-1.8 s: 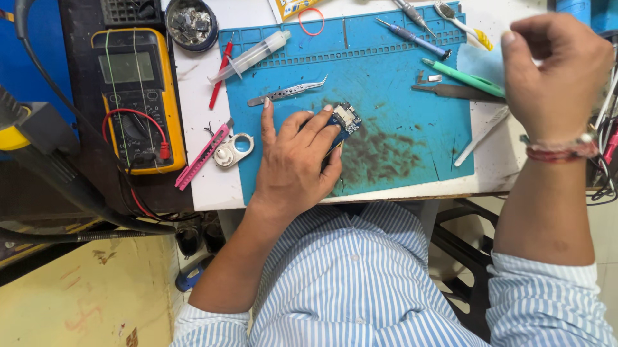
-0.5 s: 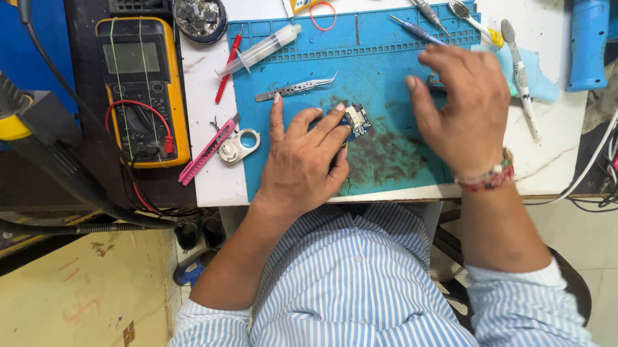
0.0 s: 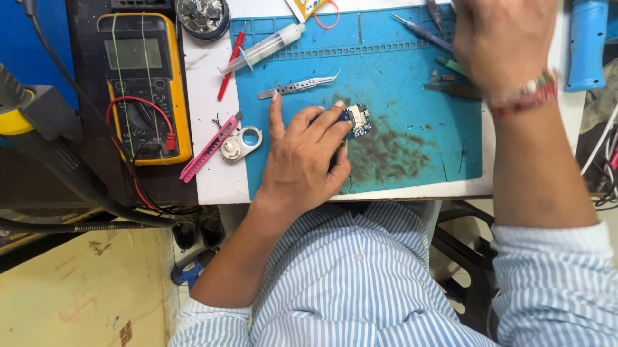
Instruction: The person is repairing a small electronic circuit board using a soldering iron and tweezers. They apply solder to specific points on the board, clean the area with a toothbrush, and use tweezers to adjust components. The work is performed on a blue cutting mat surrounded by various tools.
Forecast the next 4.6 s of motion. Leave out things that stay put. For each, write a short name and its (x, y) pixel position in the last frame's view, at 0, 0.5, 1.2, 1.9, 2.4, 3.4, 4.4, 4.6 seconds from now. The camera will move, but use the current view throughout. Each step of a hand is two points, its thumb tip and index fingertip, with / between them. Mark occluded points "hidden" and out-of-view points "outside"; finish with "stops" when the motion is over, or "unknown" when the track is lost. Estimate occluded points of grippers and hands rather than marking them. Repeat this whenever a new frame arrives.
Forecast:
white and red toothbrush: hidden (409, 128) (416, 121) (369, 135) (423, 128) (429, 122) (417, 131) (424, 124)
left hand: (345, 151)/(347, 126) (357, 161)/(348, 120) (359, 161)/(347, 122) (359, 162)/(348, 121) (357, 160)/(343, 114) (344, 170)/(335, 146) (339, 167)/(333, 146) (339, 167)/(334, 147)

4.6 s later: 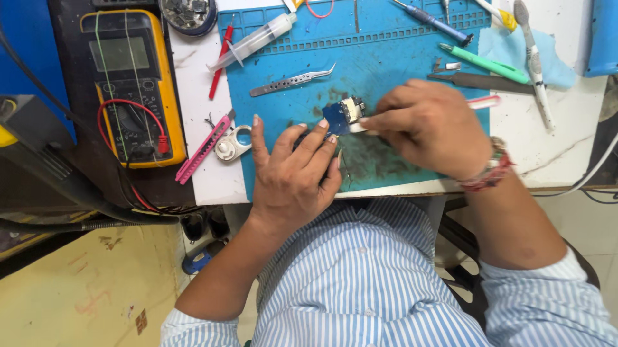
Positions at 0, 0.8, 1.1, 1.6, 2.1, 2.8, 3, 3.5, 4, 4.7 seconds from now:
small blue circuit board: (339, 117) (335, 115) (335, 114) (337, 117) (336, 115) (335, 117) (336, 117) (335, 115) (337, 119) (355, 127)
white and red toothbrush: (425, 114) (407, 111) (404, 113) (422, 107) (411, 108) (418, 99) (426, 96) (448, 94) stops
left hand: (336, 161)/(330, 140) (333, 160)/(328, 142) (333, 160)/(329, 141) (333, 162)/(328, 143) (333, 163)/(329, 144) (332, 162)/(328, 143) (331, 162)/(328, 143) (333, 162)/(328, 139) (330, 159)/(321, 136) (341, 130)/(340, 107)
right hand: (380, 133)/(360, 125) (380, 134)/(356, 128) (378, 135)/(353, 129) (382, 131)/(358, 125) (373, 134)/(350, 128) (384, 130)/(361, 126) (380, 130)/(358, 125) (404, 93)/(399, 87) stops

